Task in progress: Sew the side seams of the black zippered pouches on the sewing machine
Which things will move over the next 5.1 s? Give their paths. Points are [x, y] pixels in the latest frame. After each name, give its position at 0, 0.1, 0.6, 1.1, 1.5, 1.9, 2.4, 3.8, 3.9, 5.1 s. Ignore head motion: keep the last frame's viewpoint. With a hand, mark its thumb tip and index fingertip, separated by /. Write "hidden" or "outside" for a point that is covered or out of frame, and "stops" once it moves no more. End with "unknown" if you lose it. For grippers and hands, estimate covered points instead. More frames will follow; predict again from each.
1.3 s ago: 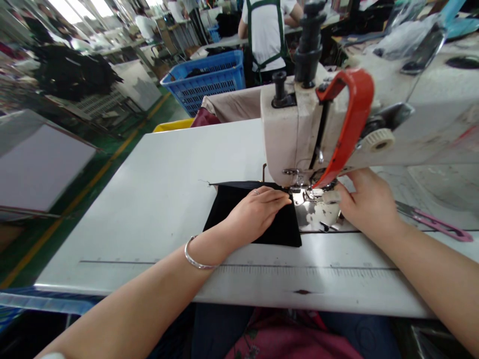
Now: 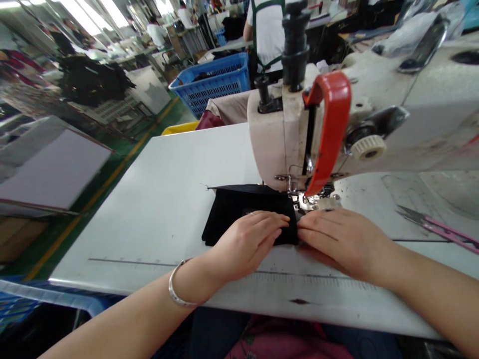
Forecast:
black zippered pouch: [249, 214] [250, 214] [250, 212] [252, 196] [252, 196] [252, 196] [252, 190] [255, 259] [260, 261] [265, 249]
left hand: [281, 232]/[294, 225] [279, 230]/[292, 226] [289, 234]/[300, 223] [288, 218]/[296, 210] [290, 224]/[296, 222] [293, 225]/[298, 225] [284, 220]/[293, 220] [282, 220]/[292, 210] [283, 225]/[293, 214] [287, 315]/[305, 309]
right hand: [307, 249]/[300, 238] [306, 237]/[299, 234] [302, 245]/[297, 246] [301, 236]/[293, 233] [309, 236]/[300, 231] [308, 237]/[299, 232] [305, 233]/[294, 223] [310, 231]/[290, 220] [310, 232]/[291, 222] [312, 323]/[302, 322]

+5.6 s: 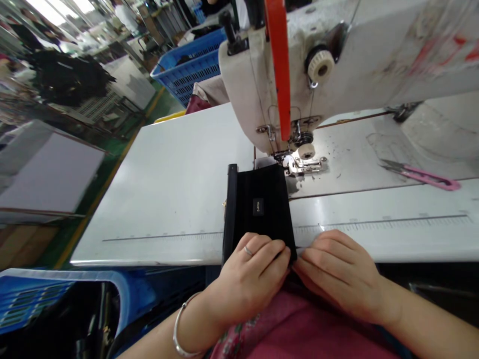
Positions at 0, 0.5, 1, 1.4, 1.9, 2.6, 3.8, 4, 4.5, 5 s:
black zippered pouch: [259, 211] [259, 211] [258, 214] [256, 190] [254, 168] [250, 143] [234, 186] [256, 208] [254, 204] [254, 193]
left hand: [282, 266]/[293, 254] [286, 266]/[293, 258] [285, 220]/[293, 202] [282, 238]/[290, 236] [277, 206]/[284, 204] [273, 168]/[277, 171] [270, 180]/[279, 174] [269, 189]/[281, 175] [268, 193]/[285, 185] [266, 177]/[281, 172]
right hand: [304, 266]/[296, 265] [304, 261]/[295, 256] [306, 261]/[289, 263] [299, 232]/[287, 233] [296, 210]/[285, 205] [292, 182]/[284, 175] [297, 188]/[286, 184] [301, 189]/[286, 186] [302, 192]/[290, 192] [307, 185]/[285, 180]

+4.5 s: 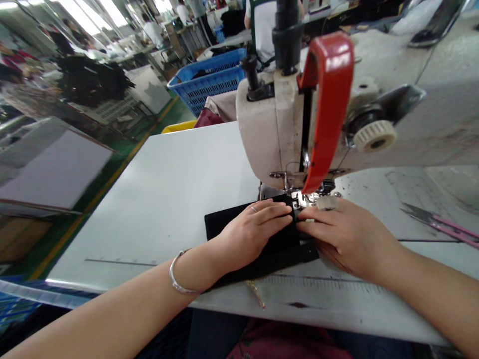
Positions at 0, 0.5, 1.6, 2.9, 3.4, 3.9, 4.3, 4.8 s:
black zippered pouch: [258, 239] [259, 224] [252, 213] [252, 189] [250, 190] [250, 189] [251, 188] [251, 180]
left hand: [275, 228]/[295, 221] [273, 208]/[290, 204] [290, 241]/[294, 229] [286, 211]/[288, 209] [287, 214]/[291, 215] [289, 214]/[293, 217] [289, 212]/[293, 216] [290, 201]/[290, 209]
right hand: [313, 231]/[299, 228] [320, 223]/[294, 213] [311, 231]/[293, 224] [308, 215]/[295, 210] [304, 216]/[301, 210] [306, 213]/[300, 218] [305, 215]/[298, 218] [310, 206]/[298, 209]

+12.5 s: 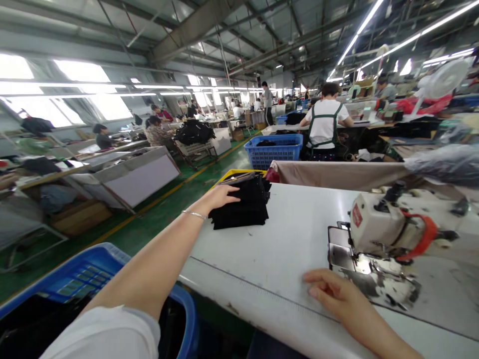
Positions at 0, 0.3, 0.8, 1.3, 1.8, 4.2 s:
black zippered pouch: hidden hidden [332, 305] outside outside [315, 289]
left hand: [240, 197]/[239, 191] [235, 180]/[231, 184] [347, 355]/[338, 306] outside/[355, 320] [369, 347]/[349, 320] [345, 266]/[346, 266]
right hand: [311, 292]/[304, 284] [319, 299]/[313, 295] [339, 289]/[321, 275] [380, 347]/outside outside [429, 338]/[397, 312]

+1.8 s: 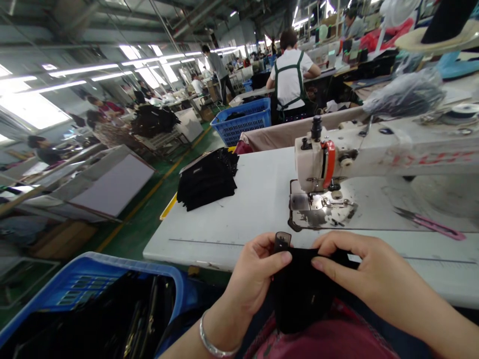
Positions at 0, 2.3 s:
black zippered pouch: [303, 287] [275, 233]
left hand: [295, 258]/[288, 245] [298, 209]/[302, 209]
right hand: [314, 261]/[325, 268] [351, 241]/[331, 230]

